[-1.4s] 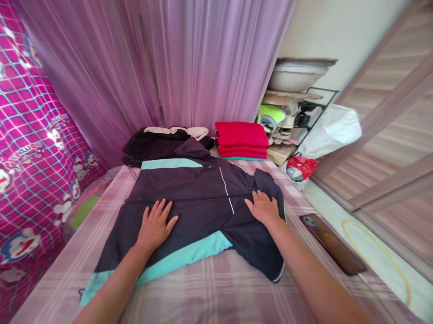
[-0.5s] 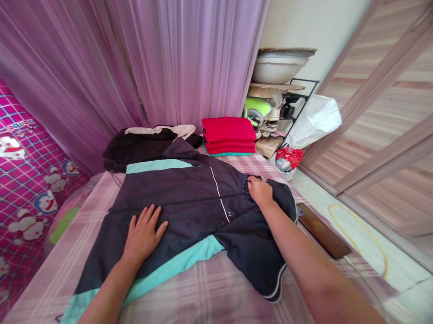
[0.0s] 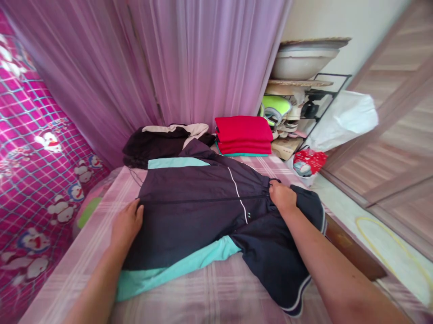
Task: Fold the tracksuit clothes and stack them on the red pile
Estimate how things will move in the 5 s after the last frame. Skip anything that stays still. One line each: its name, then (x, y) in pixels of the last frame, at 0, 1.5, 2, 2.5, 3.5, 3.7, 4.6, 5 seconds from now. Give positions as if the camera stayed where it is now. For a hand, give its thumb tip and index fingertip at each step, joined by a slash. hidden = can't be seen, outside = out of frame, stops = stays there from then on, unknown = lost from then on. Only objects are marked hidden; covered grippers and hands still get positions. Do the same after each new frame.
navy tracksuit jacket with turquoise panels: (200, 209) (202, 208) (205, 207) (201, 206) (195, 202) stops
left hand: (143, 207)/(142, 200) (128, 212)/(127, 214) unknown

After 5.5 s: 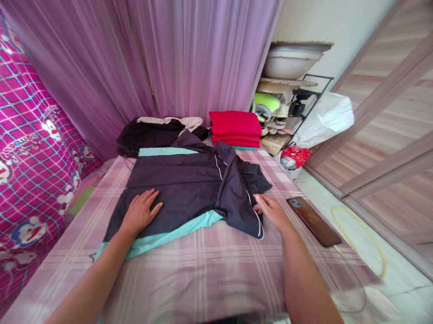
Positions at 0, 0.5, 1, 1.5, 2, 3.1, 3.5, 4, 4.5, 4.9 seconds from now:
smartphone in brown case: (313, 221) (320, 228) (305, 215) (299, 210) (320, 210) (311, 209) (302, 210) (306, 216) stops
left hand: (161, 203)/(159, 192) (160, 202)/(158, 192) (160, 202)/(158, 192) (160, 202)/(158, 192) (160, 202)/(158, 192) (159, 202)/(158, 192) (160, 203)/(159, 193) (157, 211)/(156, 199) stops
right hand: (254, 195)/(250, 197) (285, 200)/(288, 194) (283, 200)/(289, 197) (288, 210)/(290, 203) (313, 198)/(307, 203) (306, 199)/(298, 196) (293, 211)/(291, 203) (246, 164)/(249, 160) (241, 155)/(238, 150) (233, 187)/(232, 191)

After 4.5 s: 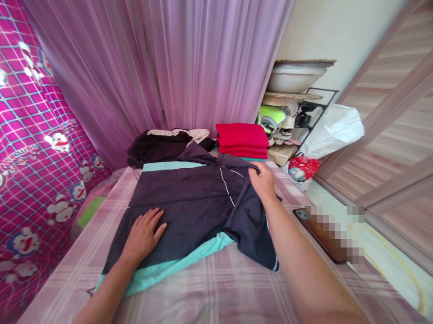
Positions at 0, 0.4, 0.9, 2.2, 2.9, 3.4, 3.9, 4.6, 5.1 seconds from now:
left hand: (165, 225)/(163, 213) (165, 224)/(164, 212) (165, 223)/(164, 211) (162, 159)/(159, 154) (188, 235)/(193, 223) (192, 248)/(194, 225) (192, 253)/(195, 225) (220, 243)/(213, 218) (213, 242)/(222, 228)
right hand: (250, 168)/(247, 163) (243, 202)/(242, 206) (238, 231)/(248, 234) (231, 161)/(233, 153) (251, 196)/(249, 195) (335, 170)/(309, 164) (311, 115)/(285, 118) (251, 203)/(250, 198) (260, 204)/(258, 199)

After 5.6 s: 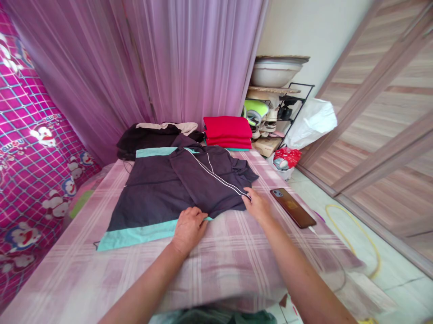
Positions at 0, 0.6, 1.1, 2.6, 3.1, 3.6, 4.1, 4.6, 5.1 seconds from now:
left hand: (206, 220)/(207, 216) (213, 230)/(212, 213) (205, 185)/(202, 176) (213, 197)/(212, 186) (215, 203)/(212, 190) (212, 220)/(212, 214) (211, 219)/(212, 215) (212, 217)/(213, 217) (206, 210)/(202, 203)
right hand: (244, 195)/(243, 188) (215, 192)/(213, 184) (216, 193)/(214, 184) (215, 193)/(212, 184) (246, 186)/(240, 185) (248, 197)/(248, 199) (244, 197)/(243, 192) (245, 199)/(241, 194) (244, 200)/(237, 197)

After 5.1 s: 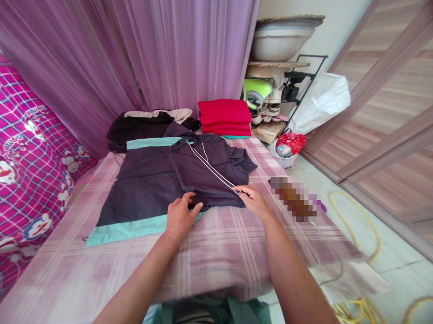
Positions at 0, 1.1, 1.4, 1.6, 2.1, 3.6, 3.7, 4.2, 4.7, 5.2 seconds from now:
left hand: (198, 203)/(195, 196) (197, 224)/(201, 218) (191, 232)/(199, 230) (197, 235)/(198, 229) (195, 223)/(198, 216) (210, 232)/(216, 218) (211, 232)/(216, 218) (178, 200)/(179, 187) (190, 192)/(189, 180) (162, 195)/(160, 185)
right hand: (238, 192)/(231, 189) (240, 217)/(240, 222) (236, 226)/(244, 237) (237, 217)/(242, 225) (241, 209)/(235, 197) (214, 184)/(212, 175) (218, 181)/(216, 172) unknown

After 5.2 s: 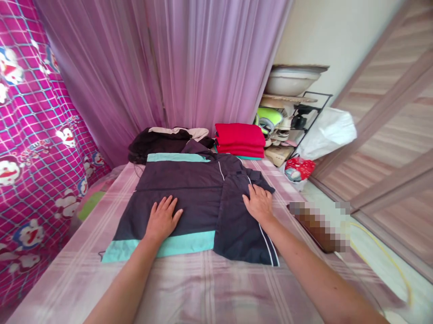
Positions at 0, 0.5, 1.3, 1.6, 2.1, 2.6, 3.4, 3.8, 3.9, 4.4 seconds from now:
navy tracksuit jacket with turquoise panels: (196, 193) (194, 193) (197, 196) (199, 197) (203, 196) (204, 195) (201, 195) (200, 195) (197, 196) (200, 198)
left hand: (180, 209)/(178, 198) (167, 199)/(166, 190) (142, 197)/(139, 191) (131, 206)/(129, 203) (133, 208)/(134, 207) (135, 213)/(134, 217) (138, 211)/(136, 216) (134, 205)/(132, 210) (129, 206)/(128, 210) (135, 208)/(127, 215)
right hand: (244, 194)/(247, 185) (228, 190)/(220, 177) (251, 191)/(254, 190) (255, 189)/(255, 190) (261, 191)/(260, 192) (261, 191)/(261, 191) (264, 185)/(277, 189) (266, 189)/(272, 191) (267, 190)/(272, 188) (253, 186)/(259, 174)

